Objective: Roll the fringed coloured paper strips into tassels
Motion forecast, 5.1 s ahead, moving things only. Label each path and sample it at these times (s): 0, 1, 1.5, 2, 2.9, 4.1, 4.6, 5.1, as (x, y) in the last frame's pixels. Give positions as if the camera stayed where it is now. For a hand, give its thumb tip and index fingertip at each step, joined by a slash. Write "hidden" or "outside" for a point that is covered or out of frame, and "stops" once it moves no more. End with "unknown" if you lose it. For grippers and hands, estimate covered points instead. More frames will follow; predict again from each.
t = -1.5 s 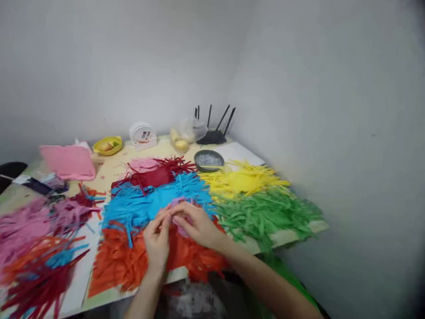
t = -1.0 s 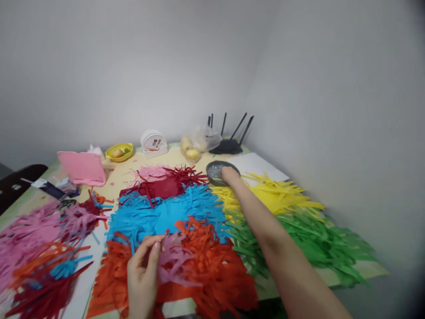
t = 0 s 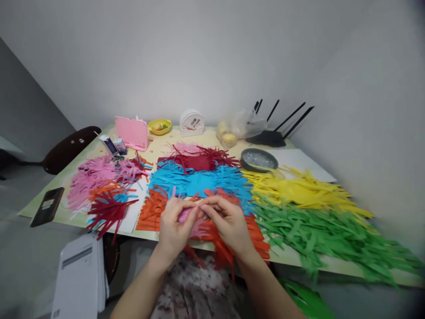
pink fringed paper tassel: (193, 222) (189, 239) (179, 233) (101, 222) (104, 204) stops
yellow fringed paper strip: (297, 191) (297, 191) (297, 191) (297, 191) (297, 191) (299, 178) (299, 110) (221, 201)
left hand: (196, 208)/(197, 210) (193, 216)/(191, 213) (180, 219)/(183, 220) (121, 207)/(124, 207) (276, 194)/(275, 194) (311, 160)/(311, 160) (272, 114)/(271, 115) (211, 206)/(214, 207)
right hand: (201, 206)/(199, 208) (196, 209)/(196, 214) (190, 211)/(190, 218) (178, 221)/(176, 215) (333, 194)/(328, 194) (288, 185)/(290, 179) (306, 187)/(307, 183) (233, 209)/(224, 198)

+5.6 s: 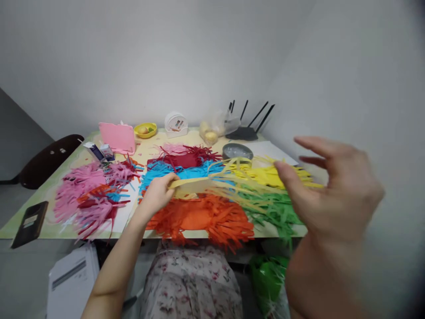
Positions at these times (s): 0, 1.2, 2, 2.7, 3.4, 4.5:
yellow fringed paper strip: (198, 185) (198, 192) (198, 190) (202, 194) stops
left hand: (173, 189)/(182, 185) (180, 198)/(191, 181) (186, 186)/(183, 187) (175, 198)/(186, 200) (190, 195)/(186, 197) (191, 194)/(187, 195)
right hand: (251, 170)/(257, 148) (234, 194)/(217, 201) (215, 188)/(216, 193) (225, 197)/(223, 201) (219, 197)/(222, 201) (218, 195)/(218, 196)

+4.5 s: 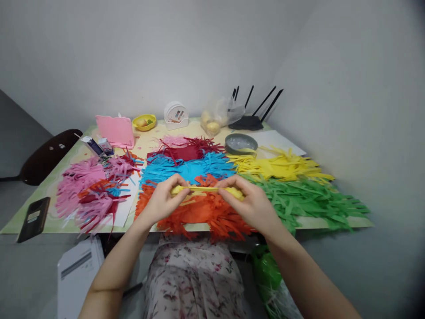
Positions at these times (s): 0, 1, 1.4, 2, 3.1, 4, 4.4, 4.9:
yellow fringed paper strip: (203, 190) (205, 207) (199, 202) (195, 182) (166, 181) (178, 200) (182, 201) (184, 212)
left hand: (191, 189)/(186, 191) (199, 208)/(200, 211) (192, 198)/(199, 198) (191, 172)/(195, 169) (170, 157)/(168, 160) (182, 182)/(182, 185) (182, 185)/(182, 186) (181, 187)/(181, 187)
right hand: (219, 190)/(220, 191) (221, 209)/(208, 216) (198, 201)/(198, 208) (192, 171)/(191, 171) (231, 130)/(232, 130) (184, 180)/(185, 183) (184, 182)/(185, 186) (183, 184)/(185, 186)

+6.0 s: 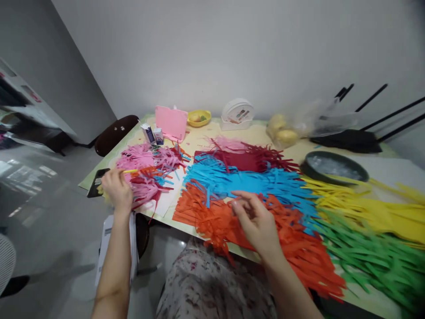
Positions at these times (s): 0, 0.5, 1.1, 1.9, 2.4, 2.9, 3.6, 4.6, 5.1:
yellow fringed paper strip: (112, 181) (160, 162) stops
yellow fringed paper strip: hidden hidden (417, 202) outside outside outside outside (288, 190) (292, 195)
left hand: (125, 174)/(128, 170) (176, 160)/(176, 161) (423, 208)/(417, 212) outside/(418, 215) outside/(420, 213) outside (416, 122)/(418, 124) (257, 173)/(258, 175) (243, 185)/(258, 190)
right hand: (234, 203)/(231, 197) (313, 221)/(306, 218) outside outside outside outside/(424, 210) outside (329, 192)/(311, 184) (355, 206)/(322, 202)

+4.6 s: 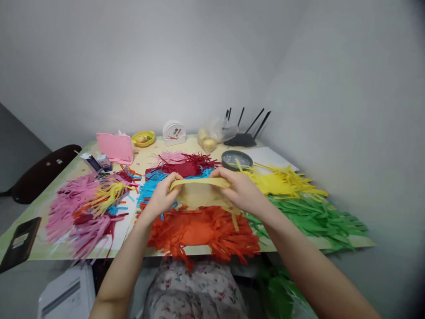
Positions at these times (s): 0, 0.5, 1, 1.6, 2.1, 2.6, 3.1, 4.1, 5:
yellow fringed paper strip: (201, 192) (199, 196) (201, 206) (208, 208) (210, 212) (214, 207) (202, 208) stops
left hand: (181, 185)/(183, 186) (172, 198)/(181, 199) (177, 220)/(191, 199) (197, 209)/(192, 212) (200, 210)/(187, 215) (199, 209)/(188, 212) (192, 206)/(184, 209) (191, 205)/(188, 208) (185, 209)/(183, 215)
right hand: (218, 187)/(210, 184) (226, 193)/(212, 196) (235, 200)/(211, 201) (238, 210)/(215, 209) (229, 205)/(219, 209) (228, 206)/(217, 193) (213, 203)/(222, 207) (219, 210)/(230, 215) (229, 215)/(223, 222)

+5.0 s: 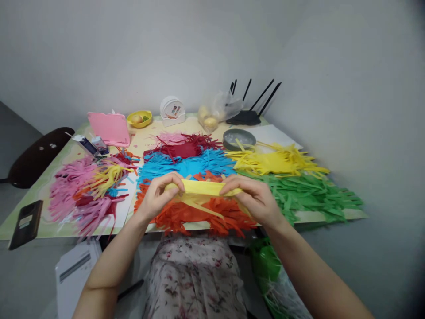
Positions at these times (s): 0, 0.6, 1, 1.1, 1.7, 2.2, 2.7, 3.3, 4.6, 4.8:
yellow fringed paper strip: (202, 189) (204, 192) (203, 188) (203, 188) (203, 192) (203, 191) (199, 202) (195, 201) (173, 169) (174, 169)
left hand: (183, 188)/(181, 194) (190, 190)/(182, 191) (184, 188)/(187, 192) (184, 188)/(186, 193) (189, 192)/(188, 196) (187, 194)/(193, 193) (189, 203)/(193, 202) (183, 200)/(194, 199) (170, 153)/(171, 161) (174, 154)/(173, 157)
right hand: (229, 192)/(222, 199) (221, 191)/(222, 193) (223, 191)/(218, 191) (223, 192)/(218, 193) (218, 192)/(217, 193) (218, 194)/(214, 194) (219, 202)/(209, 210) (194, 204)/(193, 208) (224, 139)/(227, 136) (228, 135)/(230, 134)

